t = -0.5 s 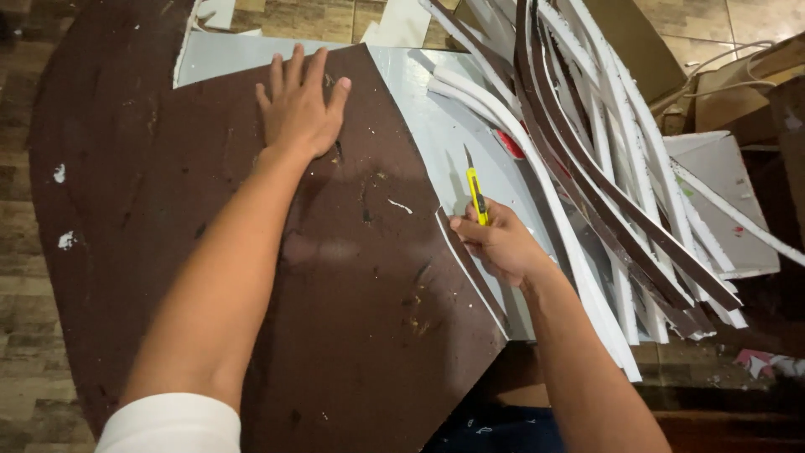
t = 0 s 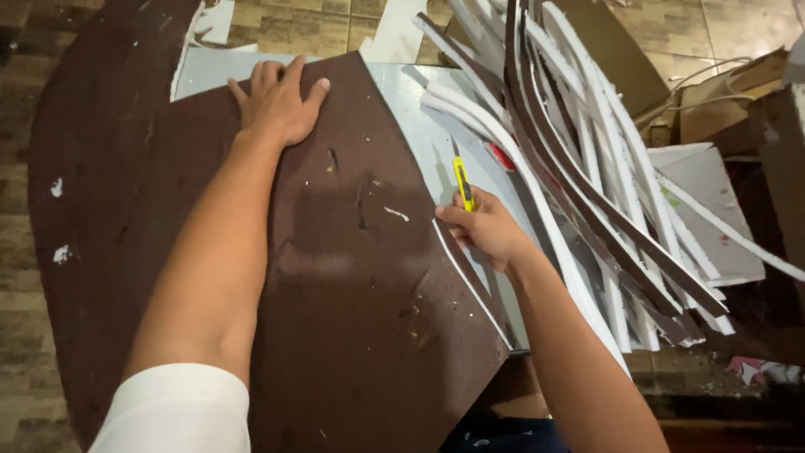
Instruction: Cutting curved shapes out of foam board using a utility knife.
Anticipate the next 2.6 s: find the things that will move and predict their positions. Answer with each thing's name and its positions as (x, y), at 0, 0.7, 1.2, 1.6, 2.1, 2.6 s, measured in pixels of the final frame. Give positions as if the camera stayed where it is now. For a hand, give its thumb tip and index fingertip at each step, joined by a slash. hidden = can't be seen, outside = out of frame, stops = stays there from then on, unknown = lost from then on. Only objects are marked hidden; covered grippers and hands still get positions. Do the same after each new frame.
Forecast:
yellow utility knife: (463, 181) (438, 130) (452, 120) (500, 134) (504, 229) (644, 181)
large brown foam board: (267, 245) (272, 242) (272, 240) (266, 236) (269, 222) (271, 220)
long brown foam strip: hidden (398, 118) (412, 130) (454, 143) (452, 214) (604, 132)
short brown and white foam strip: (475, 282) (475, 282) (475, 282) (475, 282) (493, 289) (631, 150)
left hand: (323, 81)/(302, 58) (331, 74)/(310, 51) (333, 70)/(315, 48) (322, 67)/(303, 47) (325, 65)/(306, 44) (329, 62)/(303, 37)
right hand: (434, 206)/(467, 208) (414, 138)/(421, 144) (420, 139)/(447, 147) (468, 163)/(484, 166) (463, 260)/(505, 260) (598, 206)/(628, 213)

